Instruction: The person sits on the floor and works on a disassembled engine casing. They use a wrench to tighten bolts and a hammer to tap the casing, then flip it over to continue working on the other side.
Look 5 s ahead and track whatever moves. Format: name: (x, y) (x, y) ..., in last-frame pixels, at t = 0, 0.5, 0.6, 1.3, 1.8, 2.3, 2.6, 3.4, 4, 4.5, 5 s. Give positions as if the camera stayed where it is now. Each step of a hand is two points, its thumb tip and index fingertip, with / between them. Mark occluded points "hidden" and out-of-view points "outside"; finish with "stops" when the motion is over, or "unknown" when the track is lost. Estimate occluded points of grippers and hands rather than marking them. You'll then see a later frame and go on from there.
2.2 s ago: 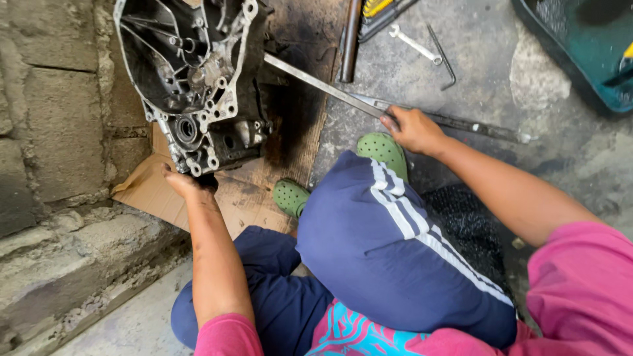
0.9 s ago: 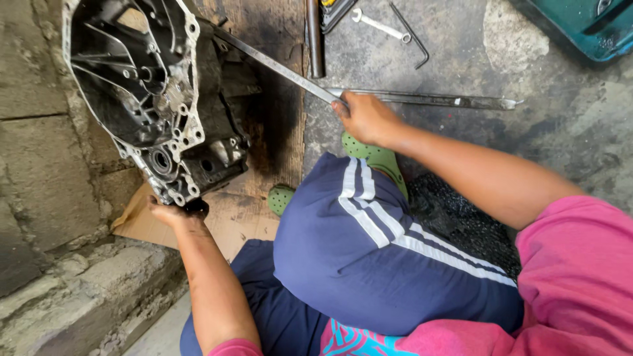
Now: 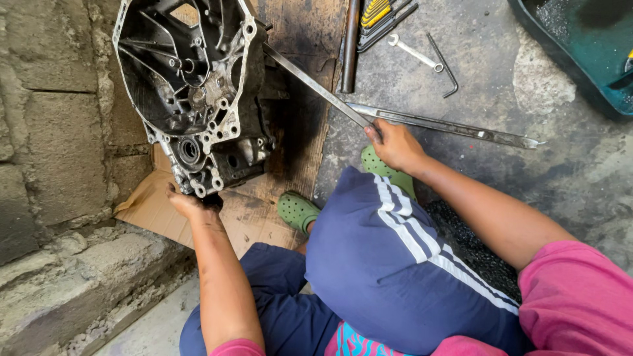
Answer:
metal engine casing: (196, 94) (197, 102) (200, 99) (205, 88) (203, 94) (202, 104) (206, 105) (207, 107) (203, 102) (207, 100) (204, 96)
flat steel pry bar: (321, 90) (324, 93) (324, 91) (329, 76) (342, 101) (338, 101) (320, 96) (307, 101) (308, 99) (332, 83) (351, 106)
left hand: (167, 183)/(188, 166) (168, 186)/(188, 168) (167, 187)/(188, 170) (164, 179)/(178, 165) (163, 178)/(179, 159) (184, 180)/(196, 161) (205, 181)/(216, 163) (207, 185)/(219, 166) (209, 186)/(217, 166) (207, 181)/(222, 168) (208, 181)/(225, 169)
right hand: (366, 130)/(374, 131) (368, 130)/(376, 130) (368, 128)/(377, 129) (372, 100)/(382, 97) (407, 119)/(419, 112) (391, 136)/(407, 137) (372, 130)/(386, 131) (349, 137)/(360, 139) (346, 129)/(353, 126) (382, 105)/(403, 110) (415, 128)/(438, 131)

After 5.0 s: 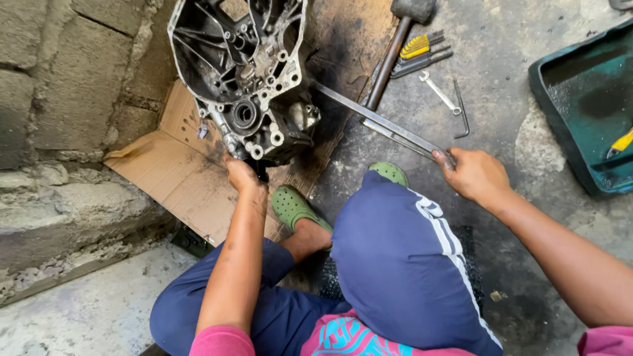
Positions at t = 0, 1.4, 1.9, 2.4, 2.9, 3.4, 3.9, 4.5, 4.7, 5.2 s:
metal engine casing: (247, 71) (245, 82) (248, 90) (247, 83) (248, 77) (248, 75) (249, 72) (249, 73) (248, 73) (249, 78)
flat steel pry bar: (381, 121) (366, 127) (358, 131) (379, 150) (367, 142) (365, 135) (381, 140) (371, 148) stops
left hand: (224, 150)/(242, 145) (223, 158)/(237, 146) (218, 155)/(229, 141) (216, 151)/(231, 144) (224, 154)/(242, 148) (228, 155)/(248, 149) (229, 152)/(246, 146) (233, 154)/(247, 143) (233, 155)/(247, 145) (234, 157)/(250, 151)
right hand: (434, 155)/(451, 165) (411, 162)/(425, 169) (398, 163)/(410, 167) (430, 186)/(445, 192) (413, 184)/(424, 190) (407, 170)/(418, 173) (430, 179)/(445, 185) (418, 190)/(429, 197) (420, 191)/(430, 196) (411, 188)/(420, 194)

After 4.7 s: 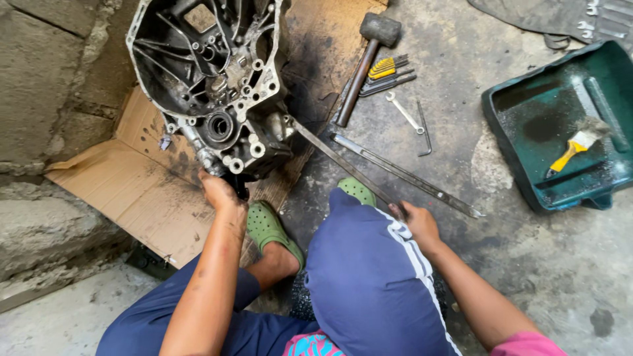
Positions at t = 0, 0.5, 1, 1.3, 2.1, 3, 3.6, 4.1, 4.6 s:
metal engine casing: (218, 84) (218, 90) (223, 91) (222, 88) (223, 86) (224, 101) (219, 84) (223, 76) (245, 80)
flat steel pry bar: (344, 165) (341, 165) (355, 180) (355, 178) (349, 157) (350, 164) (428, 159) (416, 114) (377, 129)
left hand: (198, 168)/(214, 158) (200, 171)/(218, 164) (205, 170)/(222, 165) (214, 173)/(231, 167) (232, 156)/(232, 172) (237, 158)/(238, 180) (233, 147)/(232, 168) (238, 153)/(238, 164) (259, 168)/(250, 178)
right hand: (388, 207)/(397, 211) (380, 203)/(387, 208) (401, 231)/(408, 223) (401, 236)/(407, 223) (394, 201)/(405, 210) (387, 204)/(393, 209) (464, 204)/(476, 211) (410, 150)/(429, 137) outside

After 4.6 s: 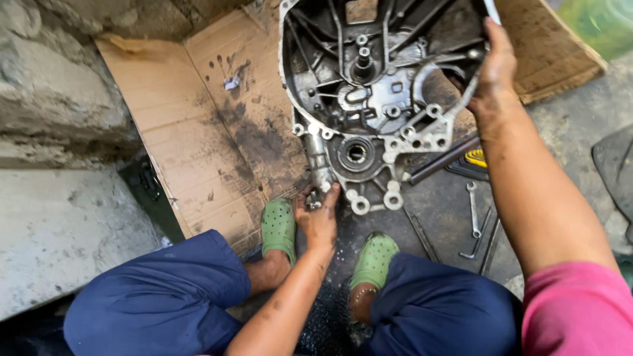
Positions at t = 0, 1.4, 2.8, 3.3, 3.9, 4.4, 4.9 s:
metal engine casing: (381, 94) (316, 60) (272, 91) (261, 97) (245, 105) (267, 94) (271, 93)
left hand: (336, 184)/(315, 182) (254, 100)/(264, 105) (204, 128)/(224, 136) (187, 119)/(200, 139) (191, 34)/(192, 44) (205, 49)/(200, 64) (205, 21)/(185, 53)
right hand: (498, 18)/(465, 25) outside unknown

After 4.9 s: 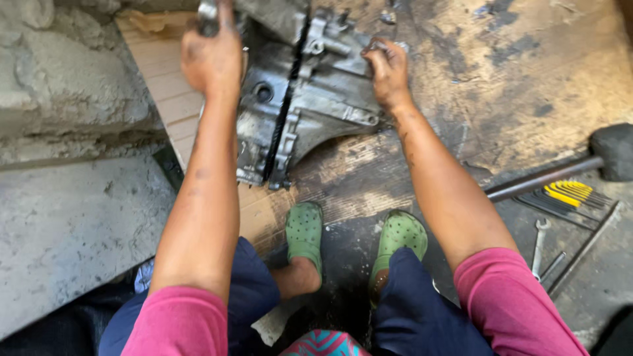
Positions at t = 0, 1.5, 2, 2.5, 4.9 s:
metal engine casing: (302, 89) (365, 79) (325, 62) (354, 51) (307, 70)
right hand: (359, 39)/(359, 51) (477, 69)/(463, 79) (403, 17)/(405, 41) outside outside

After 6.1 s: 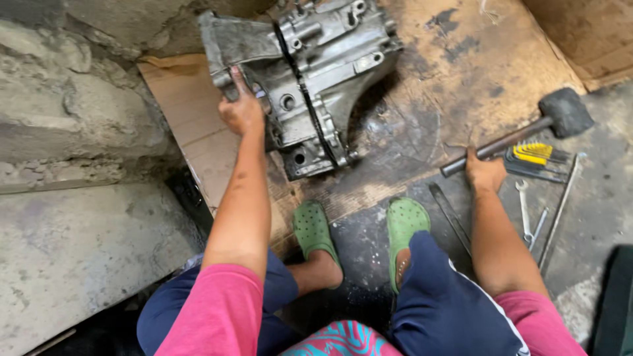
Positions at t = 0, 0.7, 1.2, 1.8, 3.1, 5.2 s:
metal engine casing: (302, 79) (307, 76) (314, 72) (314, 81) (316, 75) hidden
black rubber mallet: (524, 133) outside (307, 154) (487, 131) (314, 162) (297, 153)
left hand: (236, 62)/(227, 98) (267, 67)/(235, 79) (252, 54)/(230, 31) (239, 38)/(210, 26) (240, 39)/(227, 38) unknown
right hand: (468, 140)/(491, 155) outside/(620, 82) (318, 179)/(319, 184) (457, 132)/(440, 135) (345, 164)/(341, 167) (314, 181)/(309, 184)

